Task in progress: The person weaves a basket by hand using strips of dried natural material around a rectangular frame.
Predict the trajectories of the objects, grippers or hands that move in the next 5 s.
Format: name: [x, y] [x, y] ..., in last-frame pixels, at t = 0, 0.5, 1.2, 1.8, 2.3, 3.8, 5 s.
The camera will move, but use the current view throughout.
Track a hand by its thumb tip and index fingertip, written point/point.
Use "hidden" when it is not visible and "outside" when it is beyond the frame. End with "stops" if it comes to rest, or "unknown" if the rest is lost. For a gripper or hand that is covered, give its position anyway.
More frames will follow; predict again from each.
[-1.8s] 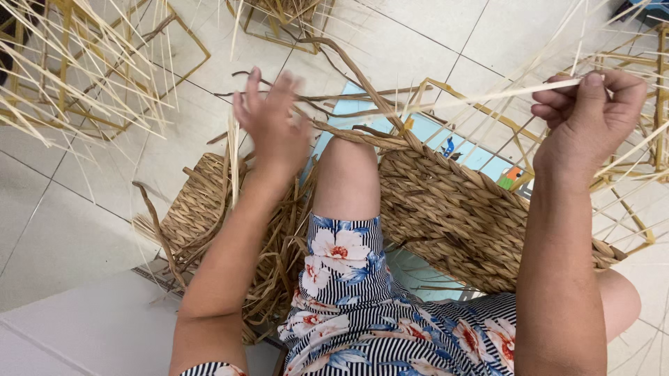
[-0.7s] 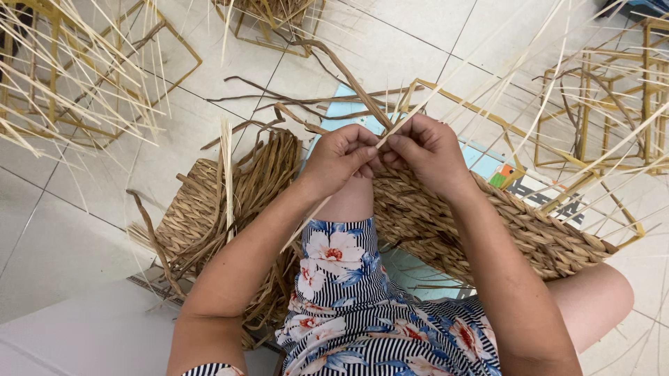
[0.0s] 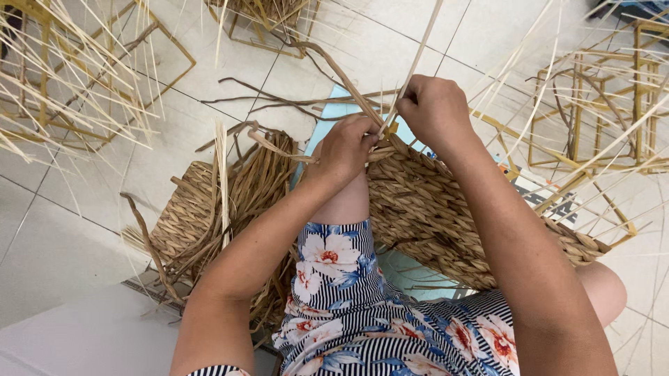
thin pale strip: [408, 81] [430, 43] [427, 58] [425, 71] [431, 70] [435, 71] [452, 69]
long bent brown fiber strand: [339, 73] [339, 73] [331, 90] [427, 245] [431, 254] [424, 256] [426, 260]
brown fiber strand with dark tip: [287, 154] [287, 154] [287, 154] [287, 154] [368, 154] [380, 159] [380, 128]
left hand: [376, 138]/[375, 134] [376, 141]/[377, 138] [379, 146]/[384, 139] [374, 146]/[381, 133] [364, 144]/[364, 138] [370, 170]/[365, 152] [366, 132]/[368, 128]
right hand: [404, 102]/[406, 101] [384, 77]/[394, 72] [367, 115]/[368, 115] [416, 171]/[415, 160] [418, 177]/[416, 165] stops

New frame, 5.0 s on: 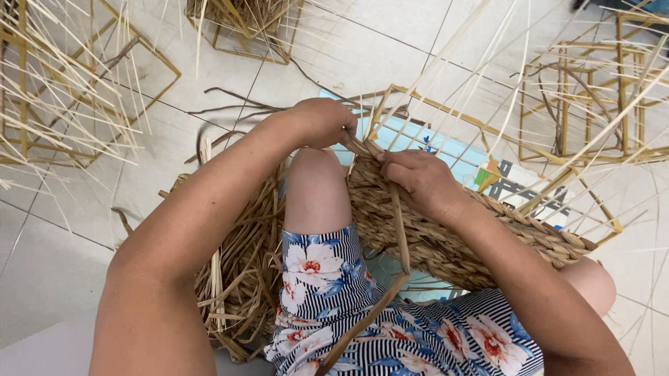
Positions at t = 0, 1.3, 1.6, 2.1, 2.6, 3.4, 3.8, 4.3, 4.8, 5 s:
partly woven basket on yellow frame: [460, 204] [457, 203] [458, 206] [454, 211] [458, 206] [473, 217] stops
long bent brown fiber strand: [406, 269] [419, 279] [419, 279] [419, 279] [417, 209] [518, 124] [559, 169] [467, 201] [511, 240] [494, 223]
brown fiber strand with dark tip: [350, 141] [348, 112] [363, 113] [407, 138] [451, 144] [397, 231] [396, 229] [400, 231] [475, 247] [433, 227]
left hand: [344, 143]/[347, 138] [366, 135]/[380, 135] [373, 133]/[380, 137] [369, 139]/[375, 140] [369, 134]/[367, 132] [396, 149]/[395, 145] [390, 153]/[392, 152] [400, 149]/[401, 137] [403, 165]/[406, 157] [404, 166]/[406, 156]
right hand: [391, 184]/[390, 175] [381, 145]/[376, 133] [381, 151]/[385, 141] [356, 159]/[357, 128] [450, 251]/[432, 204] [427, 216]/[418, 205] [416, 181]/[417, 173] [439, 197]/[444, 196] [457, 167]/[472, 150] [419, 168]/[415, 149]

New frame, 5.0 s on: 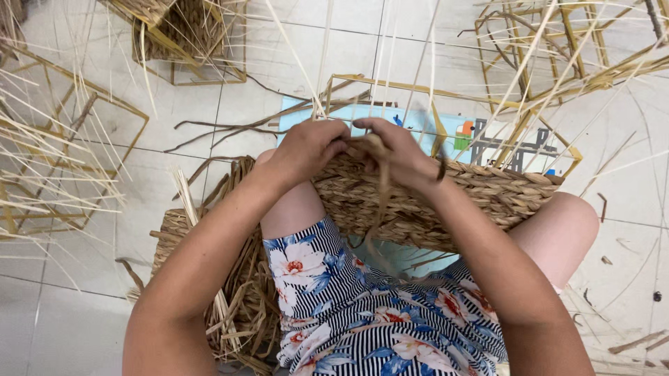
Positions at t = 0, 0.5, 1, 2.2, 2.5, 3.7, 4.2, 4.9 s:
long bent brown fiber strand: [444, 178] [404, 190] [503, 148] [526, 212] [528, 211] hidden hidden hidden
brown fiber strand with dark tip: [382, 198] [415, 138] [374, 175] [429, 134] [410, 149] hidden hidden hidden
left hand: [346, 147]/[345, 137] [347, 131]/[341, 129] [353, 138]/[348, 139] [360, 141]/[359, 137] [364, 143]/[359, 143] [369, 157]/[369, 149] [381, 143]/[379, 134] [378, 138]/[378, 139]
right hand: [363, 144]/[355, 127] [400, 164]/[400, 146] [394, 168]/[389, 161] [381, 162]/[376, 162] [413, 154]/[419, 136] [400, 155]/[388, 128] [385, 184]/[382, 160] [412, 159]/[409, 150]

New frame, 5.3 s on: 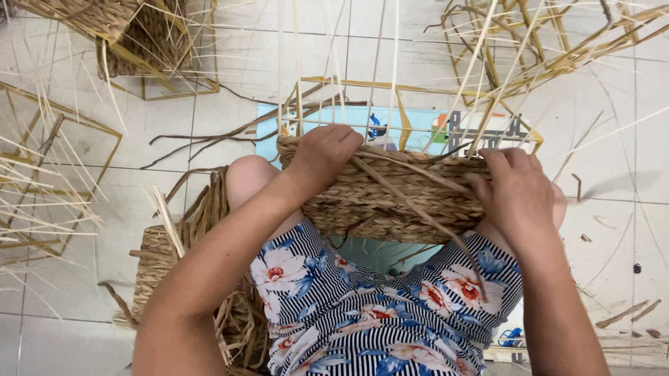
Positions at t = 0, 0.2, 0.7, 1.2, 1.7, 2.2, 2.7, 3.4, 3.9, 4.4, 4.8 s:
left hand: [351, 144]/[354, 140] [351, 144]/[354, 143] [361, 144]/[358, 140] [360, 144]/[361, 140] [366, 133]/[364, 130] [379, 151]/[385, 138] [384, 143]/[384, 136] [373, 153]/[377, 147] [382, 135]/[379, 133] [381, 139]/[378, 143] [384, 134]/[383, 129]
right hand: [458, 183]/[470, 161] [409, 212]/[414, 184] [395, 154]/[394, 146] [378, 169]/[375, 161] [425, 172]/[432, 163] [415, 146]/[419, 142] [400, 173]/[400, 167] [384, 141]/[376, 135] [470, 185]/[542, 114] [404, 148]/[405, 145] [490, 180]/[496, 183]

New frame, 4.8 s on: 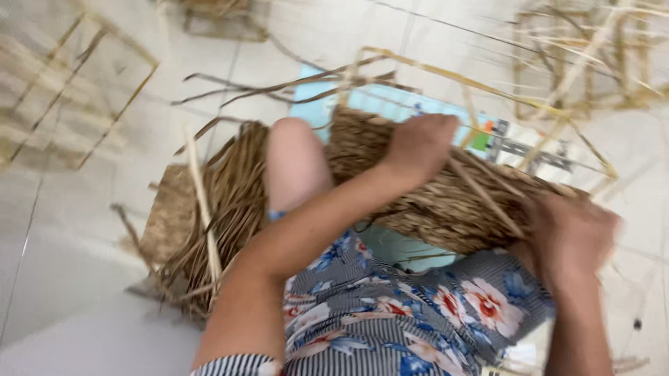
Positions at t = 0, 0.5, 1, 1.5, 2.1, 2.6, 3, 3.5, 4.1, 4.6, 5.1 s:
partly woven basket on yellow frame: [455, 172] [441, 164] [441, 164] [441, 164] [441, 164] [441, 164] [441, 164] [442, 175] stops
thick tan fiber strand: hidden hidden hidden [197, 97] [412, 217] [490, 233] [536, 249] [536, 206] [559, 224] [526, 253] [541, 252]
left hand: [447, 135]/[447, 130] [227, 113]/[228, 108] [239, 181]/[236, 181] [219, 145]/[219, 147] [344, 191]/[349, 185] [406, 197]/[408, 189] [441, 192]/[443, 190] [432, 167]/[430, 162] [450, 143]/[448, 129] [454, 146]/[456, 141] [451, 146]/[455, 140]
right hand: [538, 209]/[543, 213] [604, 234]/[600, 231] [550, 227]/[567, 214] [520, 229]/[532, 214] [475, 229]/[459, 235] [465, 291]/[462, 256] [463, 215]/[465, 199] [449, 160]/[455, 146] [480, 176]/[482, 173] [452, 178]/[460, 175] [465, 159]/[473, 145]

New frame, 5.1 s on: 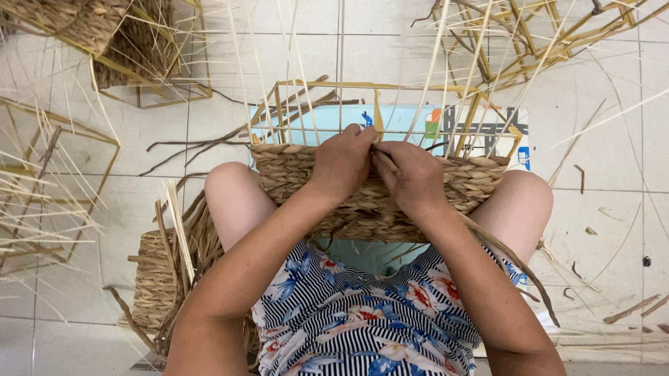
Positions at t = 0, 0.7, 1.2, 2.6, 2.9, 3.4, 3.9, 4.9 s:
thick tan fiber strand: [470, 223] [473, 224] [483, 232] [479, 226] [452, 206] [462, 215] [473, 167] [480, 207]
left hand: [368, 147]/[370, 141] [368, 144]/[365, 135] [364, 147]/[358, 139] [376, 146]/[374, 142] [375, 146]/[371, 145] [378, 146]/[377, 139] [388, 169]/[396, 150] [385, 154]/[388, 143]
right hand: [377, 157]/[379, 143] [378, 154]/[379, 143] [376, 154]/[371, 142] [426, 148]/[426, 150] [439, 156]/[435, 159] [466, 153]/[458, 154] [435, 161]/[437, 154] [422, 146]/[416, 153]

